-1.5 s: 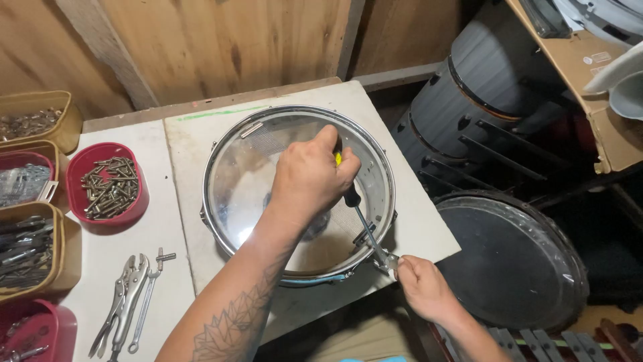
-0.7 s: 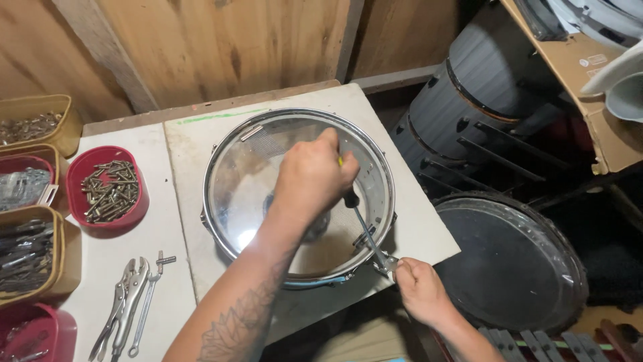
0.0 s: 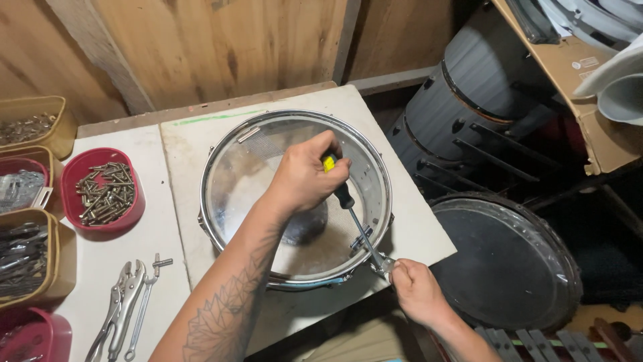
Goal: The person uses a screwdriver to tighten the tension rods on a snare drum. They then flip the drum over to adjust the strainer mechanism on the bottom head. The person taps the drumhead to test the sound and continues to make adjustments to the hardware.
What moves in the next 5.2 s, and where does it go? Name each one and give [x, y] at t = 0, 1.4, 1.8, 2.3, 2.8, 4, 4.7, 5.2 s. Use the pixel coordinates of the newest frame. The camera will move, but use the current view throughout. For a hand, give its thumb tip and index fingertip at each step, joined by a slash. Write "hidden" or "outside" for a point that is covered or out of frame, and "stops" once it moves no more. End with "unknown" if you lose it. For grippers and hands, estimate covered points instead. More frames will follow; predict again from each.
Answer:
snare drum: [295, 199] [295, 199] [295, 199] [295, 199] [298, 198] [292, 209] [285, 193] [276, 188]
green and yellow screwdriver: [346, 200] [354, 196] [361, 192] [361, 191] [309, 126] [88, 315] [75, 316] [75, 316]
small strainer adjustment screw: hidden hidden hidden hidden hidden hidden [197, 330] [204, 304]
left hand: [345, 164]/[333, 165] [347, 154]/[334, 156] [360, 150]/[347, 150] [362, 152]/[348, 152] [329, 106]/[315, 108] [99, 351]/[83, 342] [206, 326]/[192, 316] [218, 292]/[216, 283]
right hand: [397, 270]/[400, 285] [400, 266]/[397, 284] [401, 265]/[397, 285] [398, 267]/[394, 286] [396, 256]/[394, 282] [340, 257]/[353, 243] [305, 252]/[317, 237] [279, 252]/[285, 240]

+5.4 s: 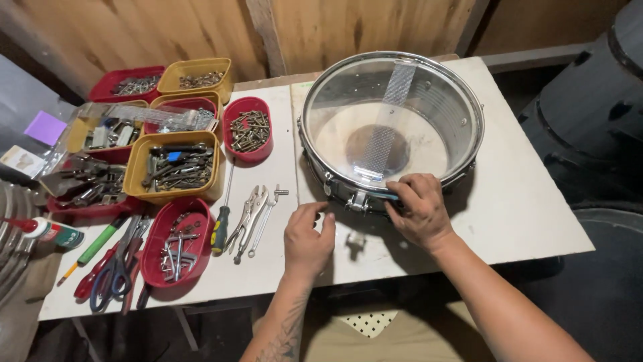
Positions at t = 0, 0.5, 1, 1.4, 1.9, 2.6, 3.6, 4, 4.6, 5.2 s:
snare drum: [390, 132] [392, 131] [394, 133] [394, 133] [391, 132] [391, 130] [391, 130] [393, 144] [433, 168] [456, 174]
small strainer adjustment screw: [320, 218] [356, 228] [344, 229] [354, 234] [353, 235] [353, 234] [350, 233] [357, 200] [377, 103] [449, 77]
left hand: [329, 215]/[326, 204] [359, 228]/[350, 215] [341, 225]/[339, 200] [366, 219]/[361, 207] [358, 231]/[356, 216] [356, 230]/[356, 212] [355, 230]/[354, 205] [349, 224]/[327, 197] [385, 111]/[381, 92] [431, 88]/[447, 72]
right hand: [384, 198]/[388, 186] [389, 201]/[390, 188] [380, 202]/[387, 185] [387, 193]/[389, 184] [377, 205]/[382, 173] [379, 202]/[377, 176] [382, 197]/[377, 175] [376, 191]/[375, 165] [429, 93]/[433, 84] [501, 75]/[531, 11]

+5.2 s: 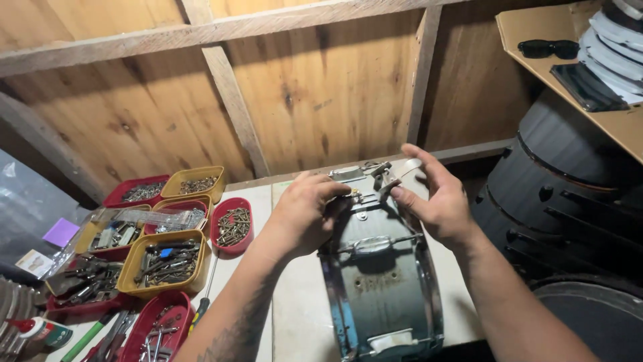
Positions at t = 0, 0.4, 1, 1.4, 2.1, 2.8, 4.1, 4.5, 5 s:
left hand: [342, 204]/[351, 194] [332, 210]/[334, 205] [332, 206]/[327, 211] [327, 211]/[322, 213] [326, 216]/[324, 212] [334, 208]/[333, 215] [334, 210]/[328, 205] [332, 213]/[329, 209] [339, 205]/[345, 196]
right hand: [389, 194]/[403, 152] [379, 195]/[378, 162] [378, 198]/[374, 163] [376, 201]/[372, 167] [379, 202]/[374, 169] [377, 203]/[373, 169] [378, 204]/[373, 170] [416, 175]/[374, 168] [382, 170]/[367, 171]

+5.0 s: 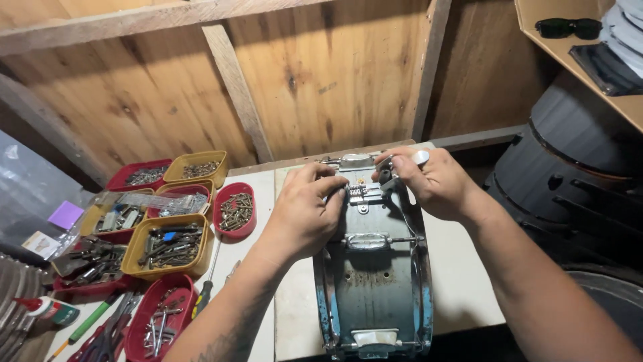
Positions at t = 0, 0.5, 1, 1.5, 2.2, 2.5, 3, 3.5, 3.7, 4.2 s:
snare drum: [372, 255] [373, 256] [375, 258] [373, 258] [373, 258] [382, 257] [373, 254] [369, 255] [369, 254] [347, 255]
left hand: [342, 193]/[348, 184] [344, 194]/[351, 183] [345, 194]/[353, 183] [347, 193]/[350, 185] [390, 173]/[374, 167] [392, 183]/[376, 185] [366, 163]/[359, 186] [377, 182]/[367, 187] [388, 193]/[371, 188] [329, 188]/[339, 178]
right hand: [387, 157]/[371, 158] [367, 190]/[372, 164] [372, 184]/[371, 167] [372, 184]/[366, 156] [364, 203]/[374, 182] [385, 185]/[378, 184] [374, 186]/[370, 186] [374, 187]/[363, 174] [369, 200]/[362, 174] [370, 203]/[371, 173]

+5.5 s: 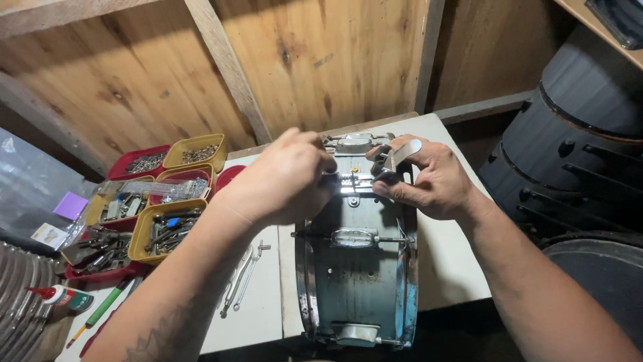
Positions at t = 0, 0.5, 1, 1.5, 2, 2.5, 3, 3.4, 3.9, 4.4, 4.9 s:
left hand: [330, 188]/[322, 183] [319, 178]/[313, 183] [324, 188]/[318, 185] [325, 183]/[316, 188] [321, 180]/[322, 182] [319, 175]/[318, 182] [443, 136]/[380, 158] [422, 140]/[374, 149] [396, 139]/[351, 156] [387, 137]/[342, 162] [380, 133]/[338, 163]
right hand: [375, 187]/[376, 171] [374, 187]/[375, 173] [373, 189]/[375, 174] [373, 188]/[374, 173] [373, 187]/[372, 170] [373, 189]/[371, 169] [382, 185]/[390, 167] [374, 181]/[374, 170] [374, 183]/[372, 163] [369, 186]/[366, 159] [369, 187]/[367, 158]

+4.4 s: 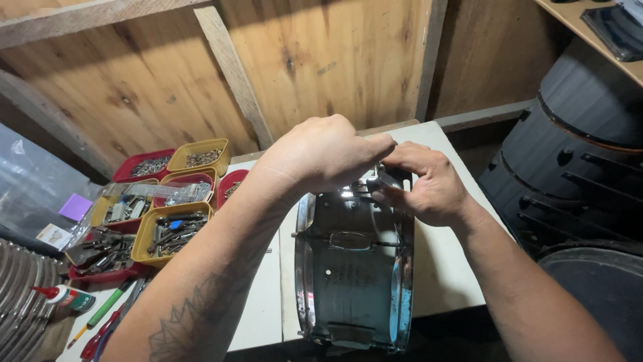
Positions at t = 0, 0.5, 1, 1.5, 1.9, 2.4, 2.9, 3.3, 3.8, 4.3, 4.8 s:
left hand: [387, 144]/[344, 168] [381, 140]/[340, 168] [372, 137]/[334, 171] [387, 141]/[342, 176] [392, 142]/[332, 189] [349, 172]/[348, 160] [366, 175]/[370, 149] [407, 155]/[339, 188] [319, 188]/[316, 185] [318, 189]/[313, 187] [317, 188]/[316, 191]
right hand: [370, 191]/[368, 165] [370, 192]/[368, 164] [371, 192]/[368, 165] [394, 162]/[372, 163] [387, 168]/[368, 165] [377, 191]/[364, 169] [368, 190]/[361, 155] [360, 193]/[358, 156] [365, 190]/[364, 154] stops

